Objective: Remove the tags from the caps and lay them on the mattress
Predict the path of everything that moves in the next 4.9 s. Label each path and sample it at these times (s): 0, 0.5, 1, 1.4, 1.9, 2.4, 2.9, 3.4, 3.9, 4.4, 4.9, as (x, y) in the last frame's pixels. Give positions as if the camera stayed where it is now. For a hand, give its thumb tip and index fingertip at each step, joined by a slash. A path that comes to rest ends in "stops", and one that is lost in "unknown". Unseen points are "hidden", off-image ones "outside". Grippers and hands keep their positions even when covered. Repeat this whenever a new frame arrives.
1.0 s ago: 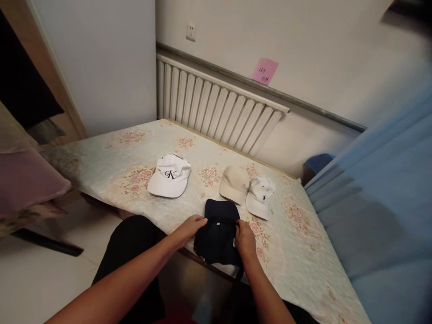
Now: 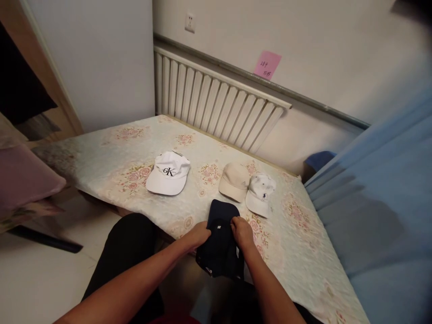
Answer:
navy baseball cap: (221, 240) (220, 241) (222, 241) (221, 240) (220, 242) (222, 248) (221, 246) (234, 232) (235, 231) (228, 241) (228, 247)
left hand: (211, 235)/(216, 232) (211, 234)/(216, 232) (212, 230)/(216, 230) (212, 232)/(216, 231) (213, 230)/(218, 230) (215, 229)/(221, 228) (209, 227)/(214, 223) (205, 220)/(204, 218) (202, 217)/(219, 241) (208, 224)/(220, 228) (211, 228)/(223, 235)
right hand: (233, 224)/(232, 225) (230, 221)/(232, 223) (231, 220)/(233, 223) (233, 225)/(231, 225) (232, 231)/(227, 230) (243, 229)/(242, 228) (242, 237)/(240, 227) (256, 227)/(253, 217) (257, 238)/(255, 222) (256, 238)/(264, 226) (251, 247)/(233, 244)

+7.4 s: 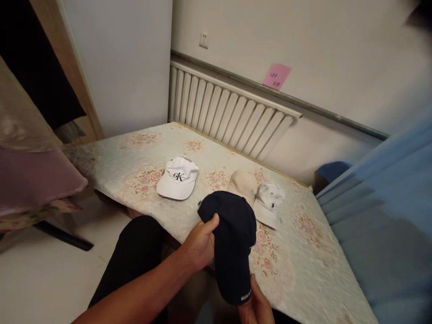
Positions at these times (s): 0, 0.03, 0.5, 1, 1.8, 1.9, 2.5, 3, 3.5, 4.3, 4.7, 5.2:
navy baseball cap: (232, 236) (232, 236) (238, 235) (234, 227) (251, 223) (249, 225) (242, 227) (241, 226) (237, 220) (211, 211) stops
left hand: (222, 215)/(231, 212) (222, 214)/(231, 212) (221, 209)/(230, 206) (220, 203)/(234, 200) (248, 221)/(259, 218) (250, 224)/(256, 224) (236, 265)/(239, 265) (215, 239)/(222, 239) (221, 218)/(217, 219) (210, 196)/(211, 193) (210, 192)/(209, 192) (210, 194)/(210, 195)

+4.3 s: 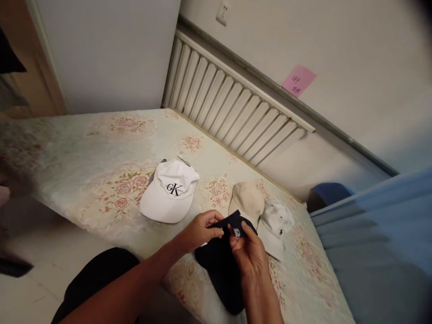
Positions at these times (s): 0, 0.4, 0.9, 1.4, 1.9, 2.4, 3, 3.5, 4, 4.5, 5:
left hand: (224, 233)/(225, 226) (223, 226)/(221, 223) (222, 227)/(219, 226) (215, 216)/(216, 218) (220, 227)/(218, 234) (220, 230)/(218, 238) (220, 231)/(219, 239) (220, 229)/(220, 235) stops
right hand: (239, 222)/(241, 219) (225, 215)/(226, 217) (223, 225)/(225, 227) (225, 229)/(232, 231) (228, 229)/(232, 229) (228, 229)/(233, 230) (228, 228)/(233, 231) (227, 229)/(232, 230) (226, 228)/(230, 230) stops

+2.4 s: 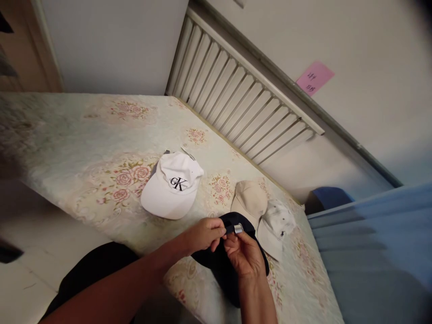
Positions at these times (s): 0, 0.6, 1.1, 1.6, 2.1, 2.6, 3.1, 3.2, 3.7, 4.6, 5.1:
left hand: (225, 230)/(223, 238) (226, 231)/(224, 239) (226, 230)/(226, 236) (226, 229)/(225, 236) (228, 231)/(226, 235) (227, 230)/(224, 236) (225, 230)/(223, 231) (225, 229)/(223, 231) (221, 234)/(223, 231) (219, 236)/(221, 233) (216, 236)/(222, 232)

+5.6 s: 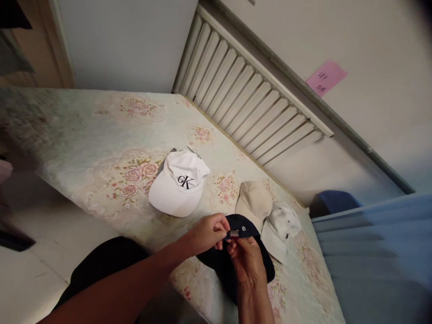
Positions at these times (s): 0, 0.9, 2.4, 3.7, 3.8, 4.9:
left hand: (224, 234)/(227, 230) (215, 209)/(216, 215) (217, 223)/(223, 214) (223, 231)/(226, 226) (224, 232)/(226, 226) (224, 233)/(226, 230)

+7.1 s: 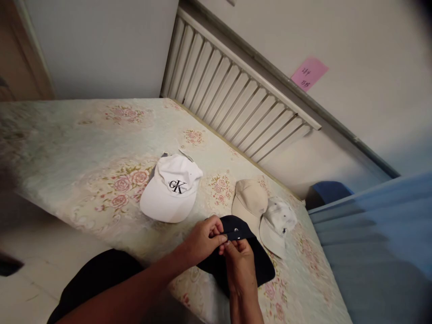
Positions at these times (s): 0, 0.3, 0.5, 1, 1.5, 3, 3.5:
navy baseball cap: (234, 252) (233, 251) (233, 251) (233, 251) (233, 250) (310, 303) (277, 299)
left hand: (224, 237)/(222, 235) (224, 234)/(219, 233) (222, 235)/(221, 235) (220, 237)/(220, 236) (221, 231)/(222, 235) (266, 281)/(261, 261) (234, 301)/(237, 273)
right hand: (223, 239)/(226, 236) (226, 239)/(226, 234) (227, 236)/(226, 235) (230, 231)/(229, 236) (239, 231)/(240, 235) (357, 300)/(338, 293) (300, 292)/(287, 287)

